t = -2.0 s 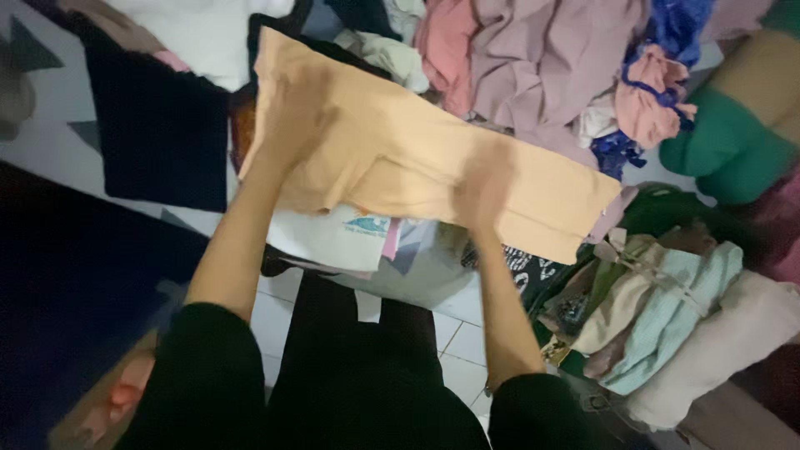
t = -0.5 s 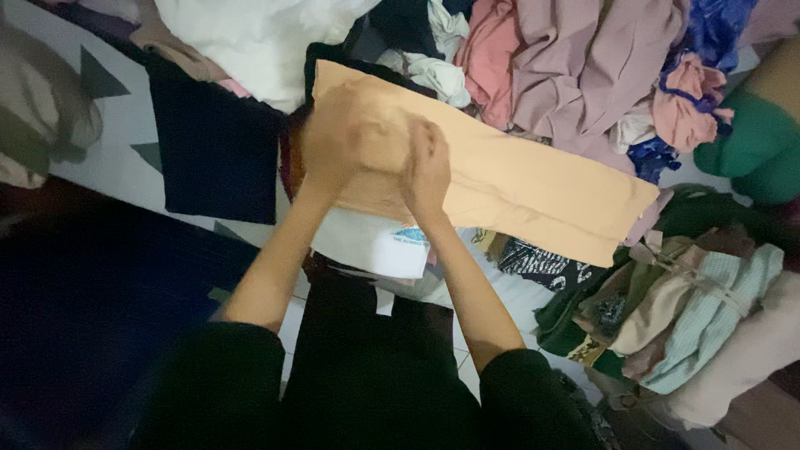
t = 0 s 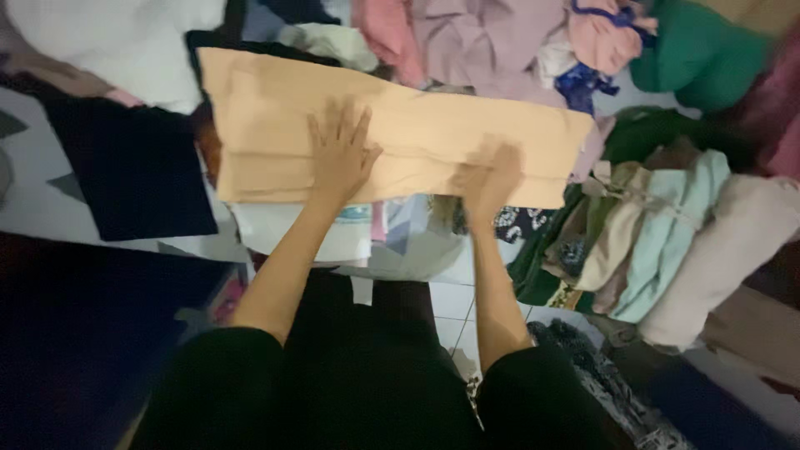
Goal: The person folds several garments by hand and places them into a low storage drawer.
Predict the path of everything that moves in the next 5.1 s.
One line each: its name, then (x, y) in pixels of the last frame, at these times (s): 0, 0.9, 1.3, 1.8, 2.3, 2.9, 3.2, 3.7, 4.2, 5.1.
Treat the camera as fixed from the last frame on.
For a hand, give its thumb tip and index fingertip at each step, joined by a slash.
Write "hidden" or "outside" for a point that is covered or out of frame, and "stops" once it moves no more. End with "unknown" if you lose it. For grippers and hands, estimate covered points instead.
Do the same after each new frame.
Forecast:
peach T-shirt: (394, 140) (377, 137) (376, 135) (323, 117) (329, 118) (330, 121) (320, 129) (589, 165) (728, 231) (709, 247)
left hand: (380, 150)/(367, 106) (525, 218)/(538, 176) (554, 164)/(542, 154) (310, 135)/(312, 126) (256, 126)/(224, 88) (276, 114)/(243, 76) (377, 164)/(348, 132) (567, 166)/(557, 146) (738, 229)/(727, 221) (702, 270)/(731, 245)
right hand: (484, 157)/(502, 141) (545, 173)/(546, 172) (536, 175)/(534, 172) (371, 166)/(363, 148) (418, 132)/(415, 133) (410, 135)/(405, 124) (396, 206)/(390, 162) (643, 257)/(676, 225) (770, 344)/(769, 341) (715, 297)/(747, 288)

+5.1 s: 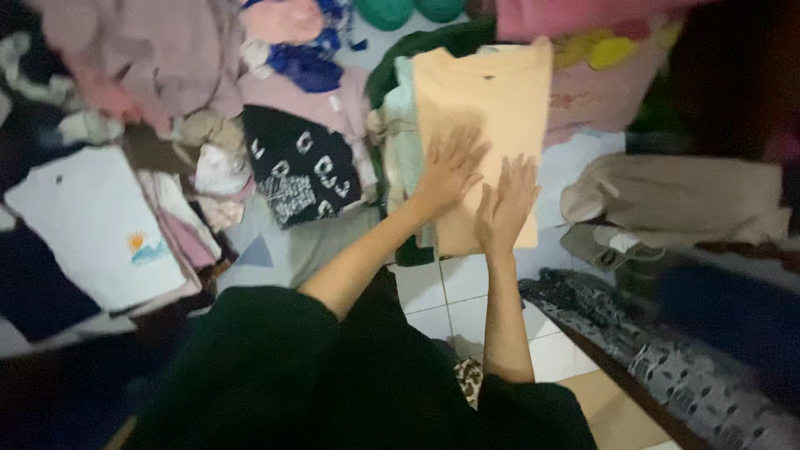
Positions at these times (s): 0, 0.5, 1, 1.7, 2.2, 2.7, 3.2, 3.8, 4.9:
peach T-shirt: (484, 144) (501, 132) (501, 132) (501, 132) (501, 132) (501, 132) (501, 132) hidden hidden
folded stack topped by white sun-print T-shirt: (100, 229) (100, 229) (112, 228) (83, 228) (118, 231) (59, 216) (138, 282) (129, 407) outside
left hand: (471, 169)/(468, 134) (247, 208)/(226, 180) (160, 297)/(139, 260) (105, 291)/(92, 265) (132, 307)/(128, 275) (86, 289)/(80, 259) (156, 344)/(153, 320) outside outside
right hand: (492, 189)/(511, 167) (298, 211)/(290, 190) (189, 268)/(202, 245) (173, 252)/(174, 251) (213, 267)/(218, 264) (172, 242)/(160, 251) (197, 223)/(194, 227) (94, 395)/(103, 394) outside

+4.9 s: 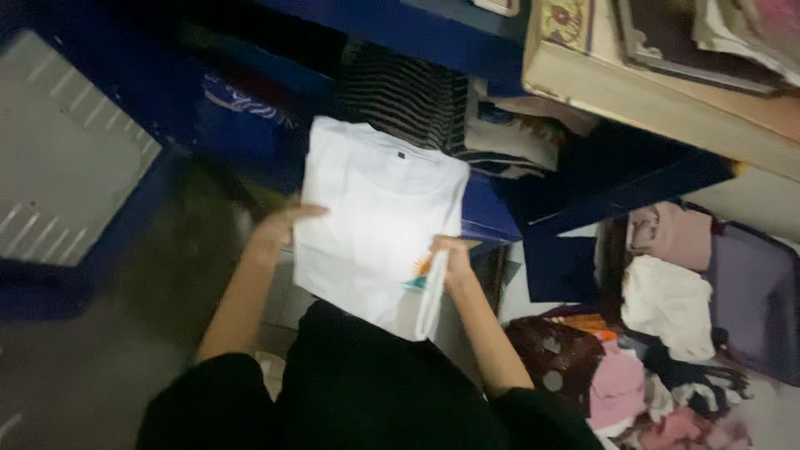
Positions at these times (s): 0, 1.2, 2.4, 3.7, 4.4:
folded stack topped by white sun-print T-shirt: (378, 225) (401, 78) (411, 83) (415, 105) (409, 94)
left hand: (315, 219)/(323, 190) (363, 90)/(348, 70) (391, 17)/(402, 15) (432, 45)/outside (257, 31)/outside
right hand: (434, 244)/(435, 248) (414, 145)/(428, 131) (400, 142)/(395, 101) (389, 123)/(383, 89) (326, 94)/(334, 70)

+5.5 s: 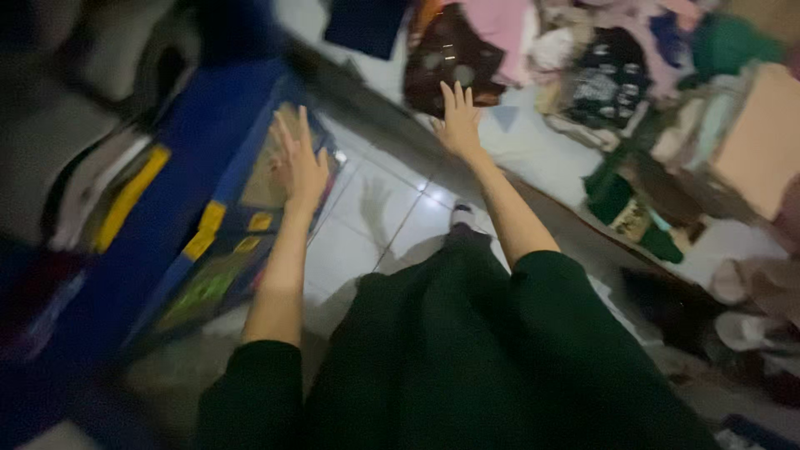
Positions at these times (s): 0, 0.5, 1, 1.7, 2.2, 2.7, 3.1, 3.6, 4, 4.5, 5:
folded stack topped by brown spotted blouse: (450, 65) (450, 65) (439, 61) (448, 2) outside (480, 20) (476, 14) (485, 24) (509, 24) (476, 46) (481, 47)
left hand: (319, 145)/(295, 107) (435, 103)/(418, 79) (436, 106)/(425, 88) outside outside (475, 61)/(494, 37) (475, 30)/(477, 10) (466, 41)/(489, 27) (486, 13)/(497, 4) (470, 89)/(488, 50) (462, 79)/(483, 60)
right hand: (432, 121)/(444, 84) (495, 107)/(494, 97) (460, 83)/(473, 73) (483, 7)/(481, 6) (513, 39)/(512, 40) (504, 68)/(506, 71) (501, 86)/(503, 93) (495, 83)/(500, 85) (488, 102)/(494, 104) (497, 100)/(490, 101) (511, 63)/(503, 65)

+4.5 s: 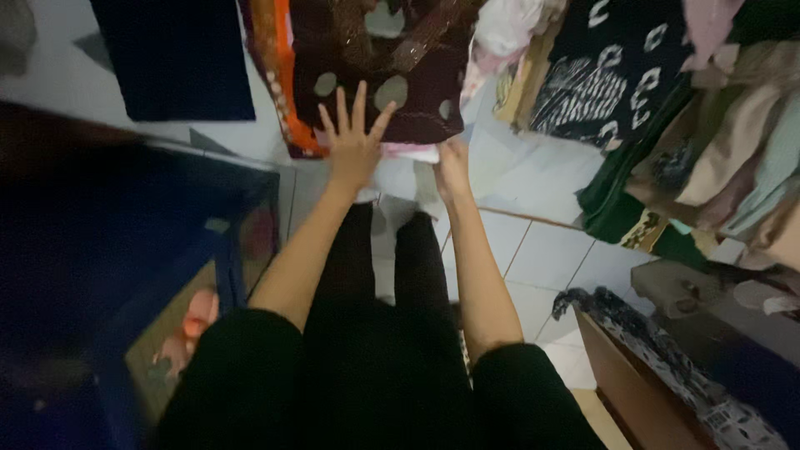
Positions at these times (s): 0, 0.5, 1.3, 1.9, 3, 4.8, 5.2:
folded stack topped by brown spotted blouse: (381, 69) (383, 117) (384, 151) (463, 371) (430, 369) (403, 336) (421, 327)
left hand: (391, 155)/(400, 103) (369, 197)/(393, 157) (309, 180)/(276, 134) (407, 375)/(414, 344) (362, 431)/(361, 395) unknown
right hand: (440, 136)/(430, 130) (444, 112)/(433, 104) (410, 162)/(396, 157) (506, 333)/(494, 320) (489, 289)/(486, 284) (481, 288)/(467, 296) (453, 302)/(452, 285)

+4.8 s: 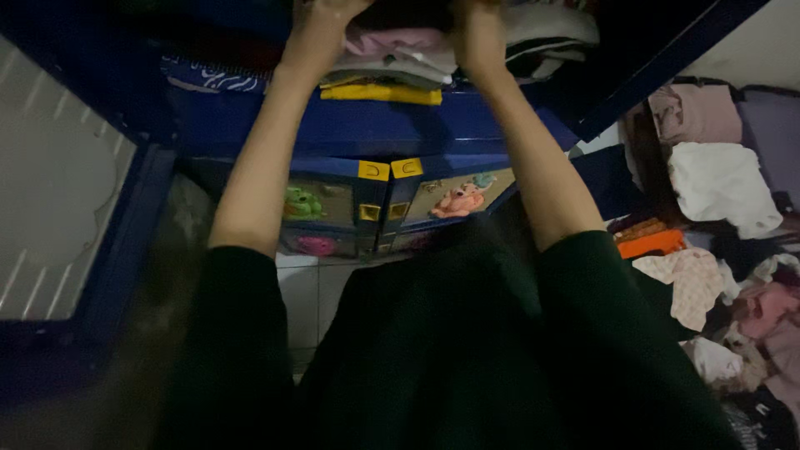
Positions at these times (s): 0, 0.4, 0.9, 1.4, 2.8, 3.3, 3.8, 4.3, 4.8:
folded stack topped by brown spotted blouse: (400, 22) (407, 44) (374, 66) (374, 66) hidden hidden hidden hidden hidden
pale pink checked garment: (685, 285) (685, 285) (685, 285) (685, 285) (414, 16) outside outside outside outside
right hand: (458, 18)/outside (435, 37)/(442, 13) (437, 169)/(455, 128) (453, 182)/(486, 155) (389, 88)/(391, 99) (395, 74)/(391, 82) outside outside outside

